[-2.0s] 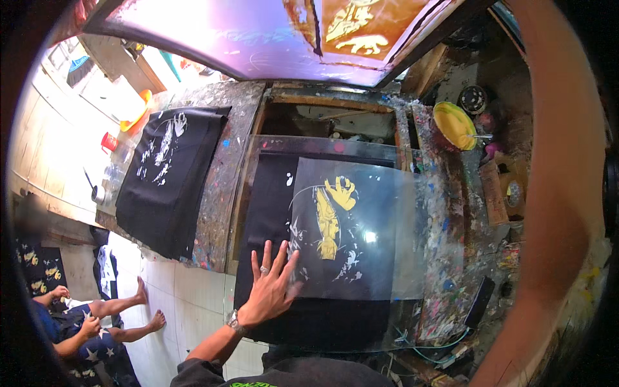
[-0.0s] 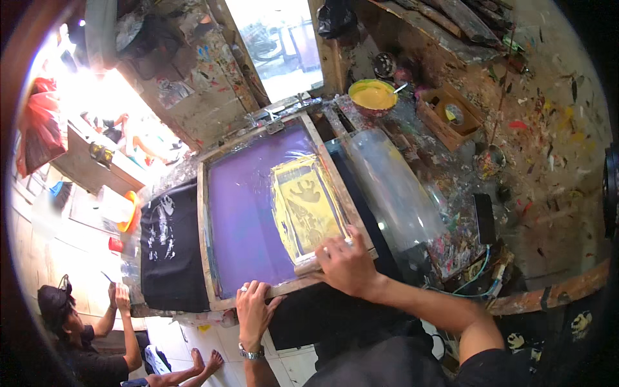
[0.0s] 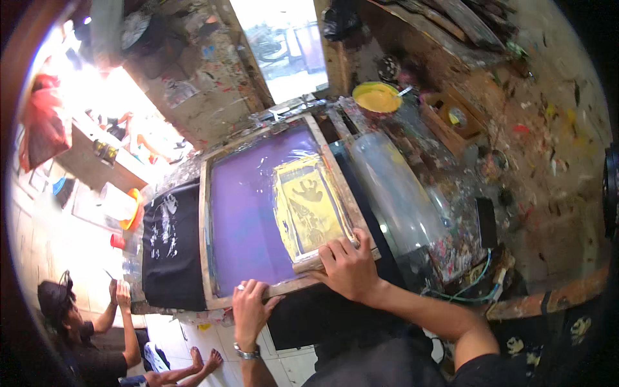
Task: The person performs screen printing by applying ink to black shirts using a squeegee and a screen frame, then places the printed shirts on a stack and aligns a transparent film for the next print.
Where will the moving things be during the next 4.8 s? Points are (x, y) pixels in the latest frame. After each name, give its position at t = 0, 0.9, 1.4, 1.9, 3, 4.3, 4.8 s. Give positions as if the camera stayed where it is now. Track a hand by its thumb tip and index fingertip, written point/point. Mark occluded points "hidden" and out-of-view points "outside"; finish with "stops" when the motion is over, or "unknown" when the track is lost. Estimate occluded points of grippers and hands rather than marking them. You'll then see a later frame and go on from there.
wooden screen frame with purple mesh: (278, 208) (202, 103) (224, 81) (222, 84) (208, 93) (212, 92) (211, 101)
transparent film with yellow design: (399, 192) (399, 192) (399, 192) (399, 192) (399, 192) (334, 211) (322, 209)
black printed shirt panel: (324, 312) (317, 245) (300, 251) (190, 255) (176, 261) stops
black printed shirt panel: hidden hidden hidden (318, 256) (312, 244) (316, 243) (318, 244)
left hand: (279, 298)/(265, 289) (264, 198)/(262, 191) (261, 165)/(259, 164) (147, 268)/(146, 269) (334, 261)/(315, 238) (337, 262)/(315, 241) (315, 282)/(296, 254)
right hand: (310, 272)/(325, 254) (192, 37)/(242, 17) outside outside (178, 28)/(212, 8) (176, 20)/(173, 22) unknown

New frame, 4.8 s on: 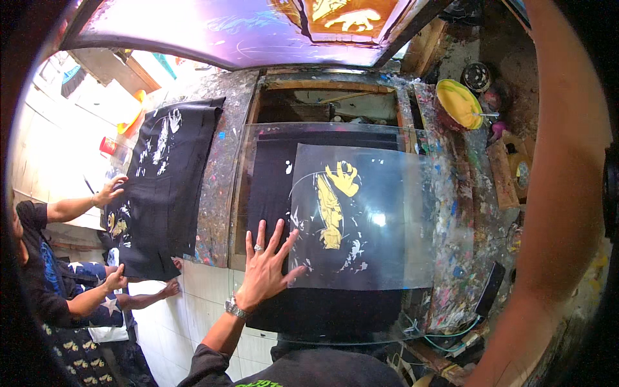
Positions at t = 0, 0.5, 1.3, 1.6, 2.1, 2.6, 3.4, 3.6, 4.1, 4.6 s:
wooden screen frame with purple mesh: (261, 8) (254, 19) (290, 182) (296, 175) (300, 172) (293, 178) (248, 17) outside outside (288, 13)
wooden squeegee: hidden hidden (323, 255) (347, 153) (348, 149) (328, 258) hidden hidden hidden hidden
transparent film with yellow design: (358, 217) (417, 227) stops
black printed shirt panel: (324, 232) (315, 313) (315, 313) (315, 313) (315, 313) (315, 313) (315, 313) (324, 232) (245, 221) (167, 206)
left hand: (303, 269)/(294, 231) (309, 263)/(305, 238) (279, 276)/(269, 264) (281, 277)/(269, 266) (280, 285)/(270, 271) (273, 279)/(261, 265) (308, 171)/(315, 155) (275, 145)/(275, 138) (167, 141)/(161, 139) (153, 213)/(142, 206)

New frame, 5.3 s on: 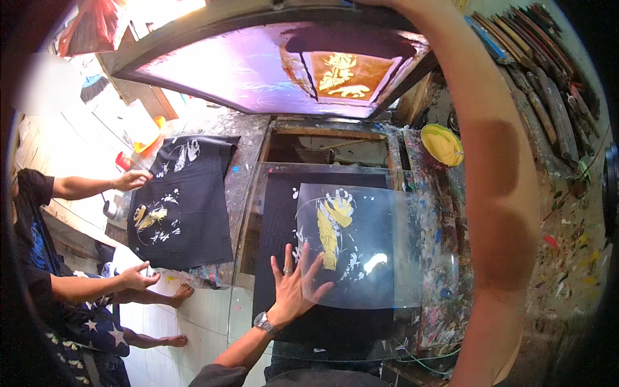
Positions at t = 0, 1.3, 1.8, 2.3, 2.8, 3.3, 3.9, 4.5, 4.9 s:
wooden screen frame with purple mesh: (280, 63) (290, 58) (288, 66) (287, 74) (258, 197) (291, 206) (294, 213) (281, 199) (279, 90)
wooden squeegee: hidden hidden hidden hidden (318, 232) (341, 234) (325, 263) (336, 238) hidden
transparent film with yellow design: (358, 247) (353, 242) (350, 239) (384, 237) stops
black printed shirt panel: (324, 256) (319, 257) (317, 258) (305, 321) stops
left hand: (331, 285)/(320, 256) (326, 301)/(319, 266) (301, 301)/(292, 267) (299, 292)/(295, 267) (241, 255)/(237, 240) (280, 304)/(270, 292) (274, 309)/(266, 296) (260, 258)/(238, 243) (343, 263)/(351, 247)

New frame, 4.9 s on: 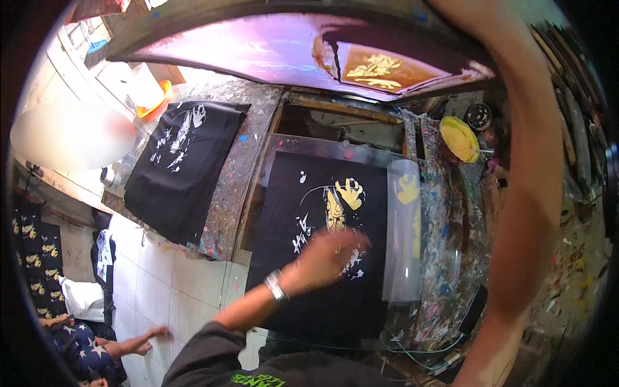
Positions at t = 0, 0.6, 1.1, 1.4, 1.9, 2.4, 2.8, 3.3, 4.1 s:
wooden screen frame with purple mesh: (305, 53) (316, 15) (322, 8) (312, 11) (306, 12) (315, 11) (341, 3) (331, 7) (294, 16)
black printed shirt panel: (319, 242) (279, 208) (168, 193) (168, 193) (168, 193) (168, 193) (168, 193) hidden hidden
black printed shirt panel: (184, 169) (184, 169) (184, 169) (184, 169) (184, 169) (186, 129) (191, 165) (173, 163) (225, 201)
left hand: (350, 247)/(360, 232) (195, 134)/(194, 131) (136, 231)/(131, 230) (290, 248)/(281, 230) (291, 250)/(281, 233) (260, 121)/(251, 113) (240, 101)/(238, 103) (232, 108)/(235, 105) (300, 253)/(294, 227)

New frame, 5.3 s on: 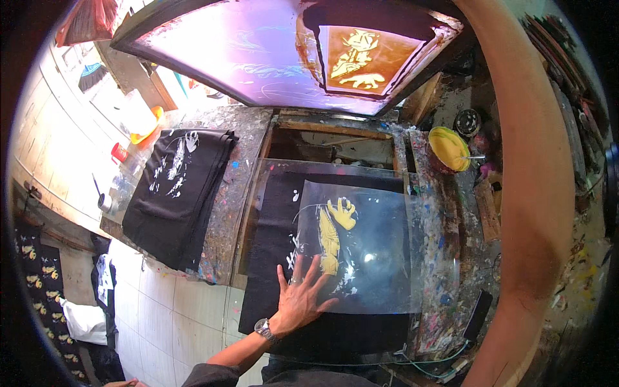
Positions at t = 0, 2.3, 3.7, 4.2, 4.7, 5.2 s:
wooden screen frame with purple mesh: (290, 53) (286, 66) (285, 65) (258, 168) (292, 213) (294, 210)
wooden squeegee: hidden hidden hidden (331, 147) (327, 283) (326, 232)
transparent film with yellow design: (356, 247) (352, 247) (438, 259) stops
black printed shirt panel: (324, 261) (328, 265) (328, 260) (314, 331) stops
left hand: (335, 302)/(328, 274) (307, 309)/(299, 275) (289, 260)/(288, 233) (194, 182)/(181, 157) (272, 301)/(263, 289) (271, 301)/(262, 291)
right hand: outside outside outside (304, 167)/(358, 152) (317, 295)/(328, 286) (325, 235)/(327, 238)

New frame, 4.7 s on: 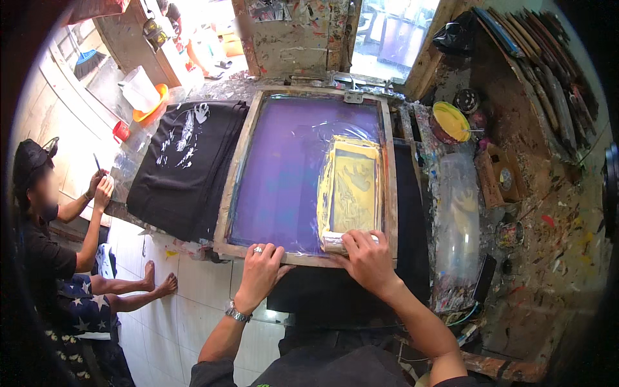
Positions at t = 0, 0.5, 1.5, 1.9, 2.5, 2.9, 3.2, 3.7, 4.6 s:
wooden screen frame with purple mesh: (309, 174) (310, 173) (311, 176) (316, 169) (334, 41) (335, 24) (307, 22) (315, 30) (309, 28)
wooden squeegee: (346, 242) (341, 193) (346, 211) (347, 240) outside hidden hidden hidden hidden
black printed shirt panel: (339, 290) (339, 290) (339, 290) (339, 290) (339, 290) (356, 213) (302, 177) (192, 192) (181, 188)
left hand: (290, 267)/(280, 254) (288, 267)/(280, 256) (282, 279)/(276, 263) (283, 263)/(268, 250) (289, 136)/(293, 129) (297, 118)/(294, 116) (216, 102)/(216, 100) (120, 216)/(119, 216) (176, 135)/(167, 125)
right hand: (337, 255)/(348, 244) (341, 197)/(343, 199) (350, 209)/(354, 211) (332, 245)/(352, 235) outside outside outside outside outside

